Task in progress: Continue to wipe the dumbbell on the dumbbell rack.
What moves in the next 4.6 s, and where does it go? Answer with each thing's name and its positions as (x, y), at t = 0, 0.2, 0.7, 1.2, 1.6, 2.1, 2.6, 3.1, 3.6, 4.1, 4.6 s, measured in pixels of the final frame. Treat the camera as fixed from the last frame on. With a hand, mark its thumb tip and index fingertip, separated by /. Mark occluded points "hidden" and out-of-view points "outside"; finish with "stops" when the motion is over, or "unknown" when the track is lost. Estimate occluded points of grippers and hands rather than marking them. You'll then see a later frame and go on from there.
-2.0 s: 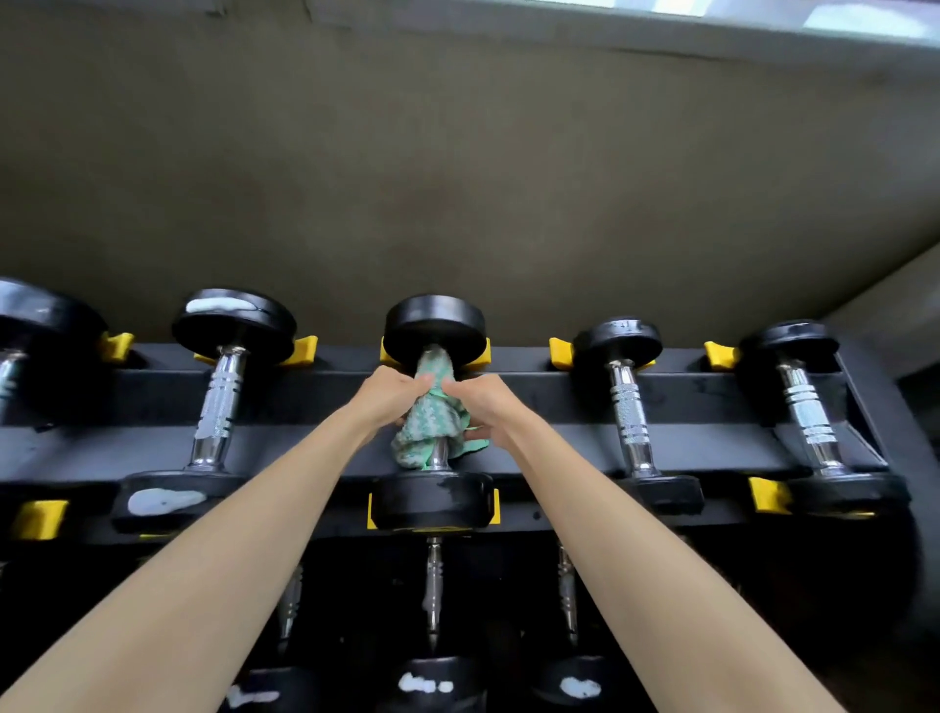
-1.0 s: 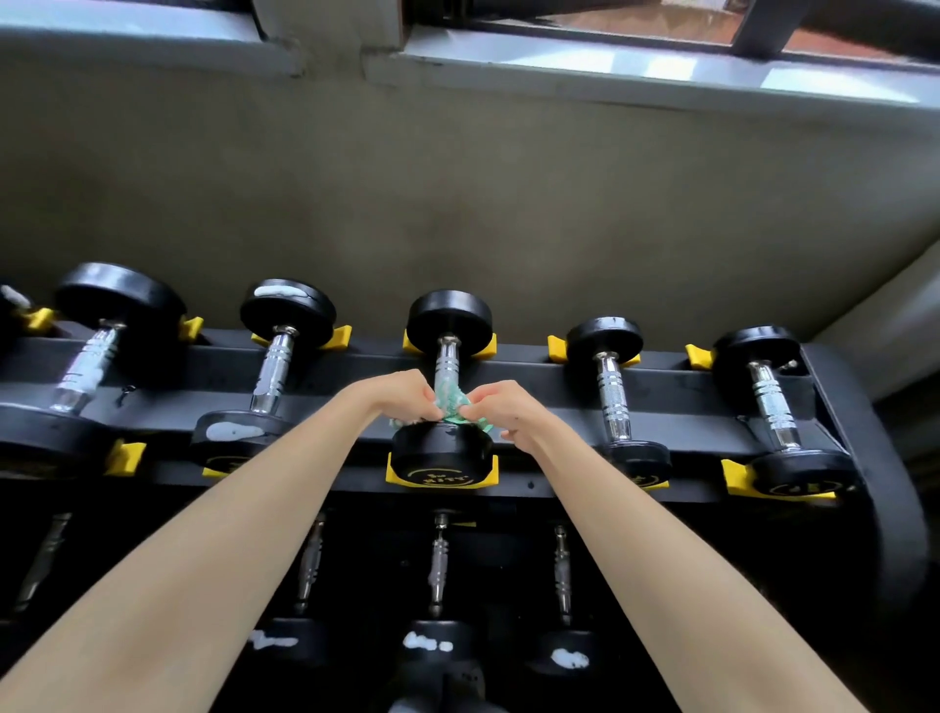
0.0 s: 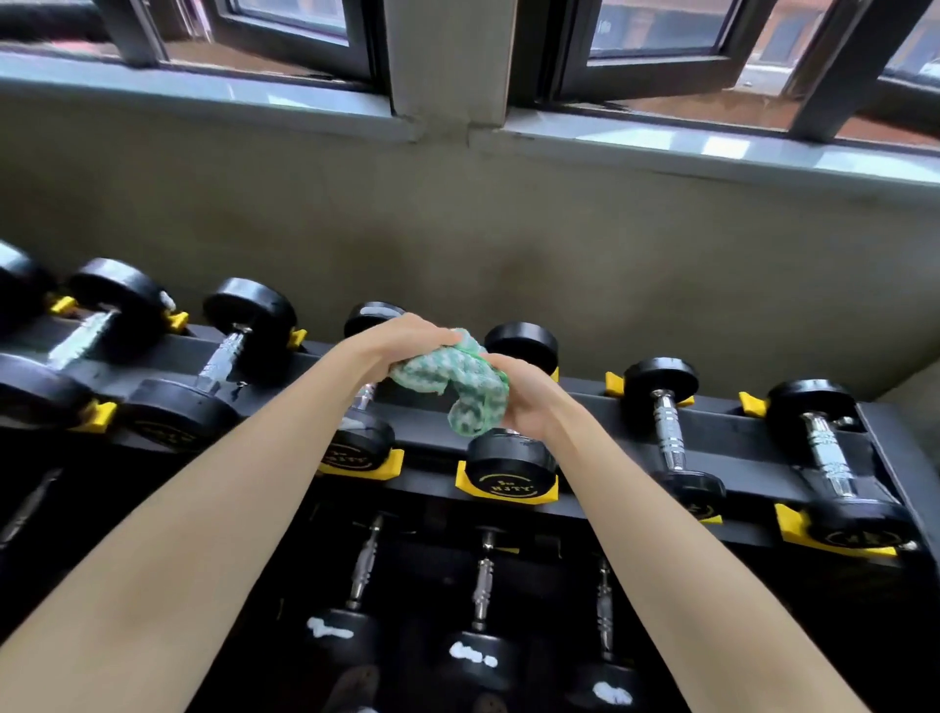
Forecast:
green patterned cleaning cloth: (458, 376) (417, 357) (372, 344) (380, 357) (377, 370) (368, 394) (365, 402) (360, 400) (360, 342) (371, 354) (377, 366)
left hand: (462, 335)/(457, 360) (402, 327)/(401, 335) (350, 334)/(340, 341) (360, 355)/(345, 359) (378, 343)/(377, 360) (363, 391)/(357, 396) (349, 409)/(350, 402) (347, 393)/(351, 395) (361, 315)/(360, 329) (351, 339)/(342, 342) (350, 363)/(361, 362)
right hand: (473, 358)/(455, 366) (432, 345)/(418, 351) (389, 351)/(388, 352) (396, 359)/(393, 355) (384, 351)/(390, 363) (371, 392)/(382, 398) (365, 410)/(388, 413) (364, 391)/(380, 392) (385, 318)/(363, 341) (398, 360)/(401, 360) (404, 365)/(404, 358)

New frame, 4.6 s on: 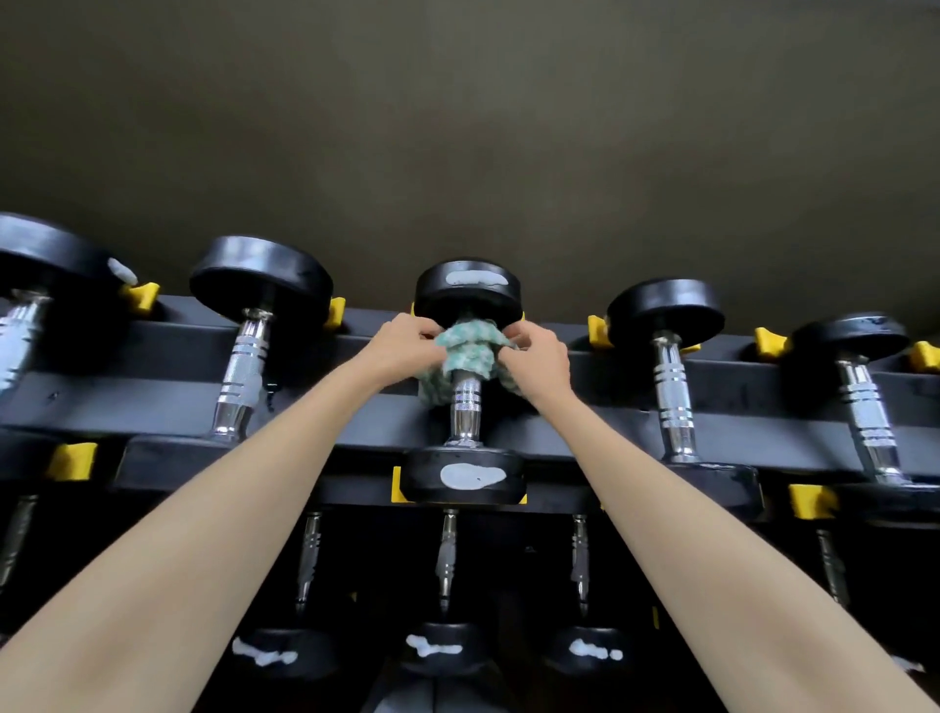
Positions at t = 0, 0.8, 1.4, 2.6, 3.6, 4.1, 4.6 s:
green patterned cleaning cloth: (468, 354) (466, 420) (480, 422) (531, 380) (555, 341) (526, 341) (460, 350)
left hand: (435, 357)/(448, 352) (450, 434)/(446, 438) (471, 424)/(444, 407) (509, 339)/(487, 337) (568, 316)/(552, 298) (440, 326)/(459, 318) (419, 372)/(447, 364)
right hand: (505, 348)/(498, 335) (479, 435)/(484, 432) (503, 414)/(494, 407) (569, 376)/(554, 376) (581, 310)/(556, 308) (521, 340)/(517, 314) (494, 359)/(463, 348)

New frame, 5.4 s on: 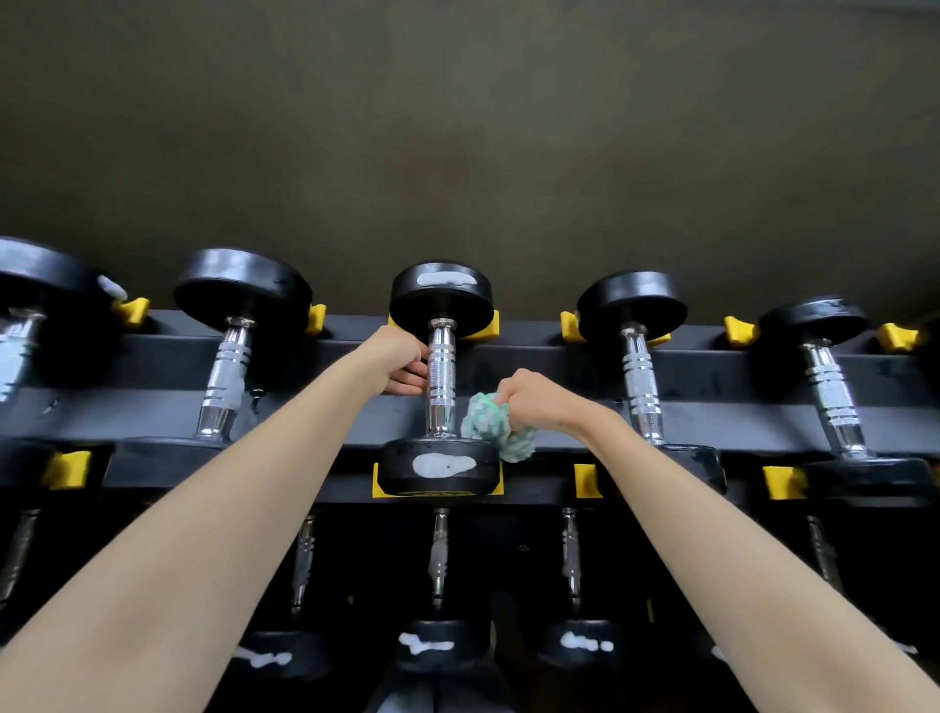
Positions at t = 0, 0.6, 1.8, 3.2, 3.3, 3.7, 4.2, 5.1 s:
green patterned cleaning cloth: (495, 423) (481, 424) (493, 421) (359, 445) (344, 457) (323, 510) (404, 390) (515, 386)
left hand: (408, 362)/(434, 356) (420, 363)/(427, 367) (398, 405)/(407, 409) (297, 407)/(340, 427) (285, 394)/(329, 413) (262, 362)/(305, 377) (360, 403)/(373, 409) (418, 356)/(433, 357)
right hand: (520, 423)/(522, 424) (489, 430)/(491, 424) (505, 430)/(494, 425) (382, 451)/(382, 442) (373, 454)/(376, 453) (349, 493)/(312, 480) (425, 409)/(432, 353) (512, 384)/(511, 372)

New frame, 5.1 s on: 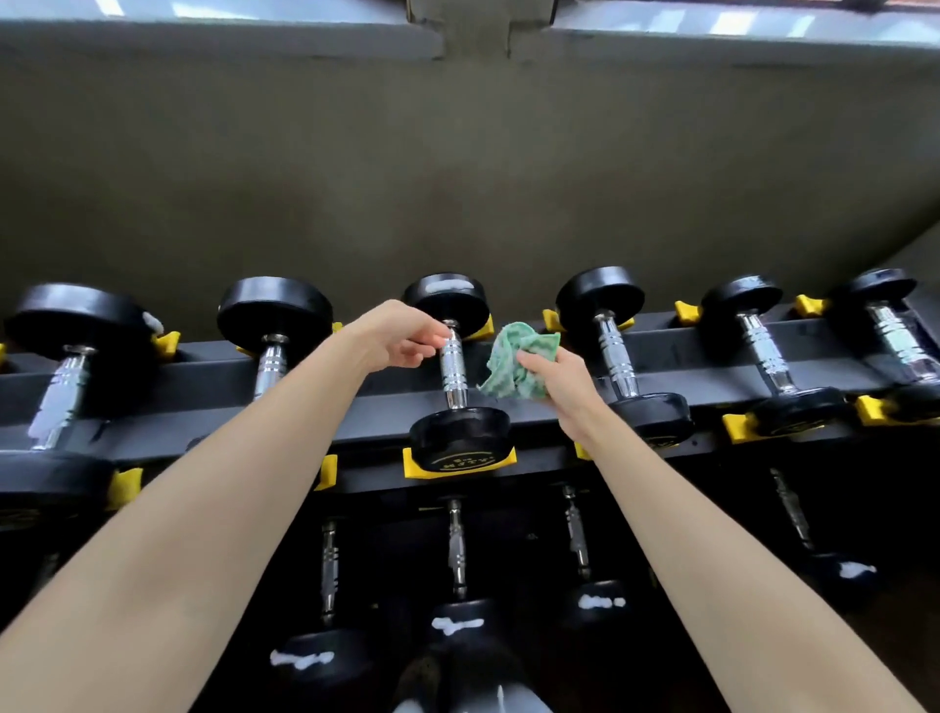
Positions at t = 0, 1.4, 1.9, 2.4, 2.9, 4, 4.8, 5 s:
green patterned cleaning cloth: (519, 360) (529, 382) (462, 335) (443, 386) (437, 384) (503, 286) (422, 258) (404, 261)
left hand: (439, 342)/(451, 344) (409, 408)/(412, 411) (409, 367)/(412, 369) (414, 358)/(415, 360) (395, 364)/(402, 367) (457, 346)/(445, 346) (449, 357)/(445, 359) (439, 375)/(446, 365)
right hand: (517, 358)/(513, 351) (535, 386)/(532, 376) (483, 351)/(470, 344) (445, 395)/(444, 398) (439, 392)/(441, 393) (502, 289)/(491, 296) (424, 260)/(426, 277) (411, 263)/(420, 275)

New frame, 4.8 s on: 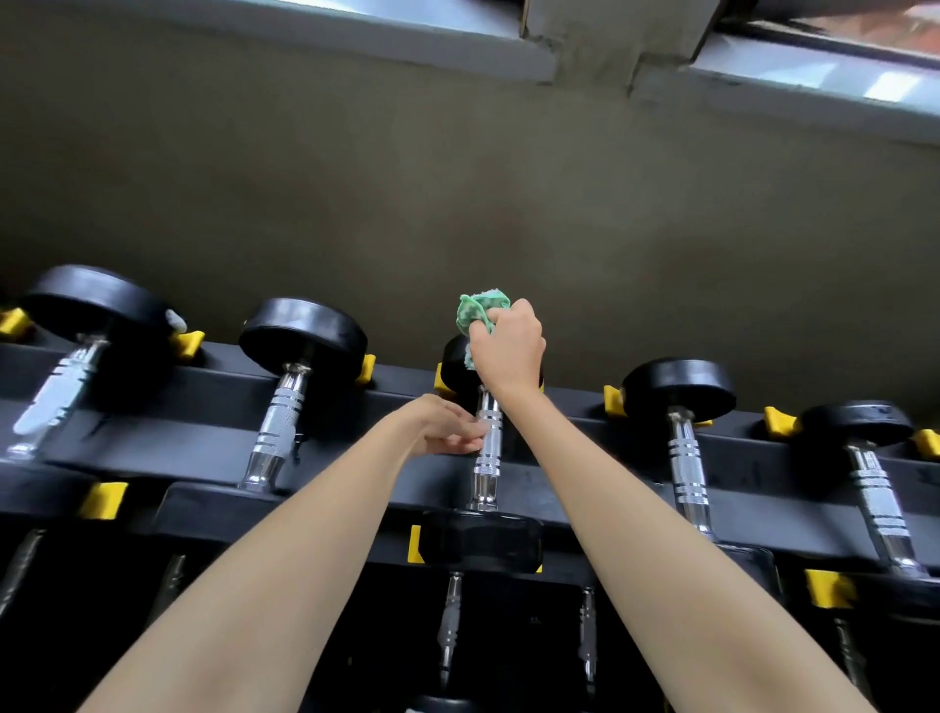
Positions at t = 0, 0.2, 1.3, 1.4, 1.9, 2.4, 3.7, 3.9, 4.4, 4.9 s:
green patterned cleaning cloth: (482, 313) (460, 315) (479, 387) (492, 384) (504, 376) (535, 373) (462, 484) (466, 489) (570, 575) (551, 545)
left hand: (489, 431)/(483, 430) (473, 453)/(483, 437) (440, 385)/(445, 389) (425, 379)/(428, 381) (465, 307)/(473, 314) (522, 424)/(525, 431) (408, 440)/(412, 440) (418, 454)/(421, 456) (416, 478)/(436, 482) (417, 509)/(430, 519)
right hand: (484, 316)/(481, 335) (468, 317)/(476, 337) (499, 377)/(480, 370) (519, 385)/(503, 371) (523, 399)/(523, 394) (577, 361)/(527, 358) (469, 501)/(458, 491) (482, 505)/(461, 487) (577, 568)/(553, 550) (547, 527)/(554, 544)

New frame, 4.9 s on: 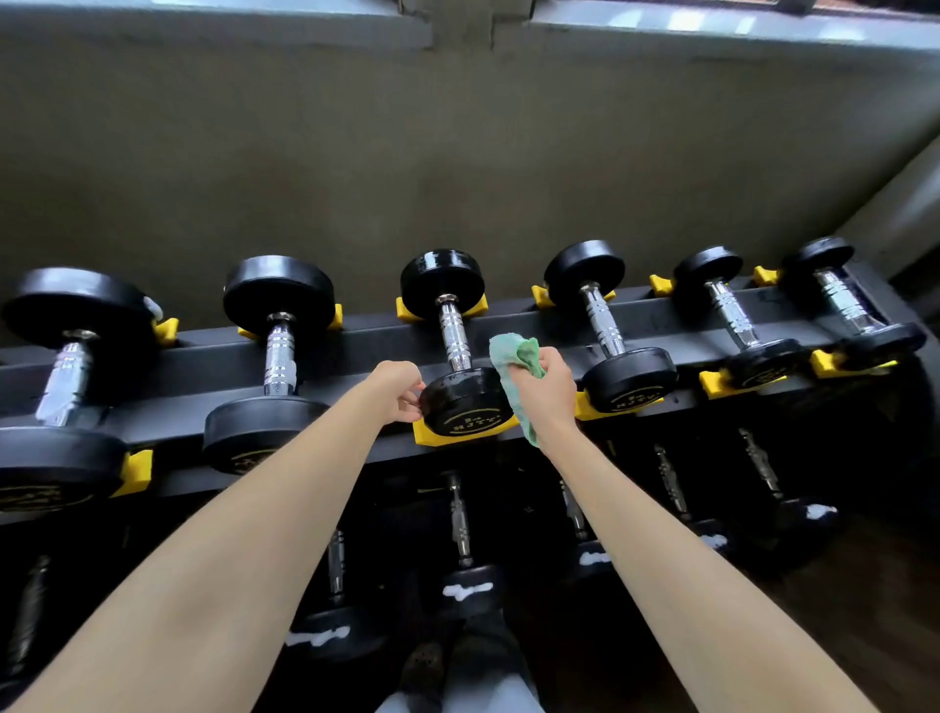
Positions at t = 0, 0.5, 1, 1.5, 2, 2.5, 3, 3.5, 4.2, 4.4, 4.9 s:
green patterned cleaning cloth: (517, 370) (442, 384) (349, 356) (337, 348) (318, 365) (317, 364) (313, 361) (270, 352) (292, 323) (292, 322) (301, 328)
left hand: (413, 387)/(425, 391) (361, 383)/(380, 383) (194, 383)/(215, 376) (223, 397)/(221, 405) (228, 397)/(234, 408) (205, 412)/(226, 407) (190, 419)/(221, 409) (180, 424)/(217, 412) (256, 362)/(266, 363) (260, 338)/(258, 344) (266, 299)/(296, 304)
right hand: (511, 360)/(519, 367) (444, 373)/(445, 365) (339, 354)/(337, 333) (325, 354)/(329, 334) (313, 381)/(307, 359) (310, 377)/(313, 361) (310, 367)/(316, 354) (270, 356)/(272, 337) (294, 337)/(282, 313) (306, 345)/(295, 285) (292, 320)/(298, 315)

